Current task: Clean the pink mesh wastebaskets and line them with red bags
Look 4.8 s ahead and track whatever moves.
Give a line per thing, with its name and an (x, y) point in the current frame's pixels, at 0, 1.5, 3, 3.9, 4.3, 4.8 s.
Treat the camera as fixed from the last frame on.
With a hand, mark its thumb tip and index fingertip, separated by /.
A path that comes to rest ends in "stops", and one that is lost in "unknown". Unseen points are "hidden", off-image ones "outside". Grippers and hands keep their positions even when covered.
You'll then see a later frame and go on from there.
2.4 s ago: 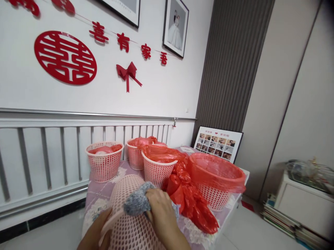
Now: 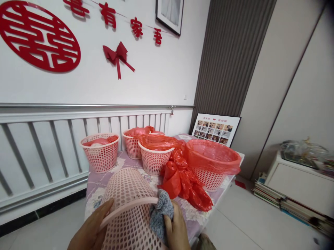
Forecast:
pink mesh wastebasket: (129, 210) (132, 205) (125, 202) (131, 204) (129, 205) (126, 205)
blue-grey cleaning cloth: (162, 214) (159, 206) (155, 207) (132, 189) (147, 188) (156, 215)
left hand: (104, 221)/(110, 203) (117, 194)/(120, 183) (106, 196)/(109, 185) (114, 199)/(118, 186) (106, 203)/(110, 188) (103, 202)/(106, 190)
right hand: (166, 213)/(165, 201) (163, 204)/(162, 194) (160, 204)/(159, 195) (138, 188)/(137, 185) (151, 193)/(151, 185) (161, 210)/(160, 204)

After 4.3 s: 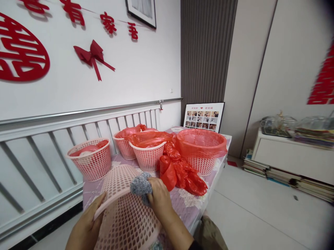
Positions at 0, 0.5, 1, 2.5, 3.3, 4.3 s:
pink mesh wastebasket: (125, 207) (123, 208) (128, 200) (117, 206) (120, 206) (130, 206)
blue-grey cleaning cloth: (141, 186) (154, 210) (139, 181) (151, 211) (141, 182) (169, 219)
left hand: (101, 210)/(104, 194) (97, 210)/(100, 197) (101, 214)/(102, 204) (91, 218)/(93, 203) (93, 214)/(95, 203) (102, 212)/(103, 200)
right hand: (146, 190)/(145, 183) (159, 204)/(158, 198) (147, 185)/(143, 178) (155, 204)/(155, 196) (146, 185)/(142, 178) (176, 215)/(174, 213)

